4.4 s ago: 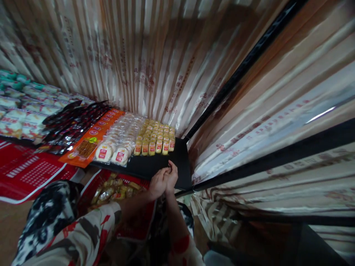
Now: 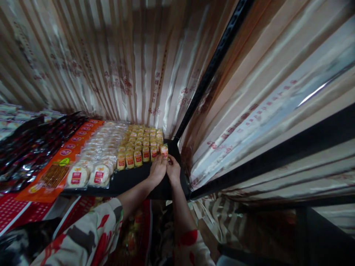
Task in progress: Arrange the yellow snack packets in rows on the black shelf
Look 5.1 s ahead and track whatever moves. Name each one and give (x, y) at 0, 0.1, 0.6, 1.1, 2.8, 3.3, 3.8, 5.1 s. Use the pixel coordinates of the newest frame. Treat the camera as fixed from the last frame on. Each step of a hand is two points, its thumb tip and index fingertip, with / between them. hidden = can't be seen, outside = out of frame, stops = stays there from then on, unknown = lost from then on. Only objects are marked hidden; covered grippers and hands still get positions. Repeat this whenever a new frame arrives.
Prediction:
yellow snack packet with red label: hidden hidden hidden hidden hidden hidden (105, 223) (145, 159)
left hand: (164, 158)/(166, 156) (164, 158)/(164, 156) (165, 162)/(164, 157) (164, 162)/(163, 157) (97, 232)/(99, 232) (99, 228)/(101, 227) (100, 222)/(104, 212) (143, 172)/(146, 165)

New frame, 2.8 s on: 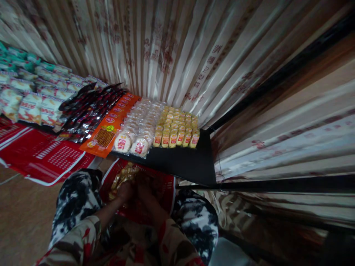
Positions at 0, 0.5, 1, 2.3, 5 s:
yellow snack packet with red label: hidden hidden (143, 183) (181, 142) (180, 143)
left hand: (130, 189)/(131, 189) (133, 187)/(134, 186) (138, 183)/(139, 177) (179, 154)/(182, 148) (144, 188)/(149, 183)

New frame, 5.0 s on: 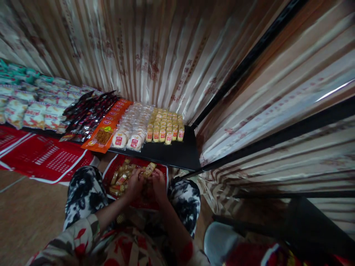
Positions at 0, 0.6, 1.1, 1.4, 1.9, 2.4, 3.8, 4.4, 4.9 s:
yellow snack packet with red label: (149, 171) (156, 166) (163, 160) (169, 155) (179, 143) (176, 138) stops
left hand: (141, 176)/(145, 172) (150, 170)/(150, 167) (158, 154)/(159, 159) (166, 157)/(164, 155) (172, 151)/(172, 146) (175, 150)/(180, 143) unknown
right hand: (153, 176)/(154, 169) (161, 171)/(161, 161) (169, 162)/(169, 158) (176, 153)/(179, 147) (180, 145)/(181, 141) (179, 141)/(180, 139) unknown

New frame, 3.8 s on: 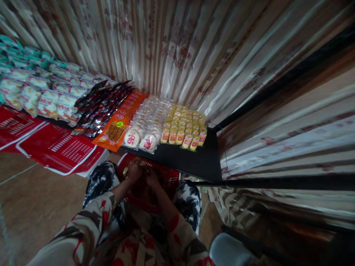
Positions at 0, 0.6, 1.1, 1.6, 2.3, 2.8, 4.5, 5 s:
yellow snack packet with red label: hidden hidden (142, 168) (145, 172) (165, 163) (166, 143) (164, 141) (164, 141)

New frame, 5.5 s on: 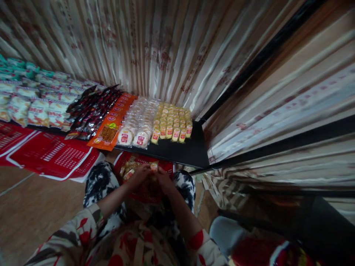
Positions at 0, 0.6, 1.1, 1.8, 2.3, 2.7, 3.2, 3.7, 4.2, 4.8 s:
yellow snack packet with red label: (154, 168) (165, 148) (164, 137) stops
yellow snack packet with red label: hidden hidden hidden hidden hidden hidden (145, 173) (157, 168) (172, 148) (171, 137)
left hand: (150, 171)/(152, 167) (161, 154)/(163, 145) (164, 149)/(165, 141) (162, 148)/(165, 141) (146, 176)/(149, 175) (144, 182)/(147, 182) (144, 176)/(147, 173) (156, 169)/(156, 166) (166, 153)/(167, 147) (169, 149)/(172, 142)
right hand: (153, 170)/(152, 167) (167, 150)/(166, 145) (166, 140)/(166, 136) (166, 139)/(167, 136) (150, 171)/(148, 169) (144, 175)/(144, 176) (151, 174)/(150, 174) (161, 165)/(160, 163) (173, 151)/(175, 146) (172, 141)/(174, 140)

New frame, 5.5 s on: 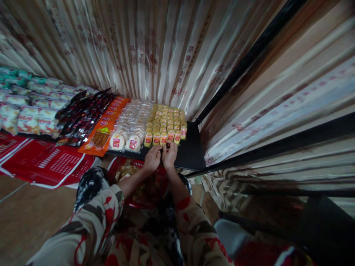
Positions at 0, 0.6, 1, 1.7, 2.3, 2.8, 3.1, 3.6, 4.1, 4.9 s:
yellow snack packet with red label: hidden hidden (137, 187) (154, 167) (164, 160) (168, 156) (166, 154) (169, 153) (170, 142) (170, 143)

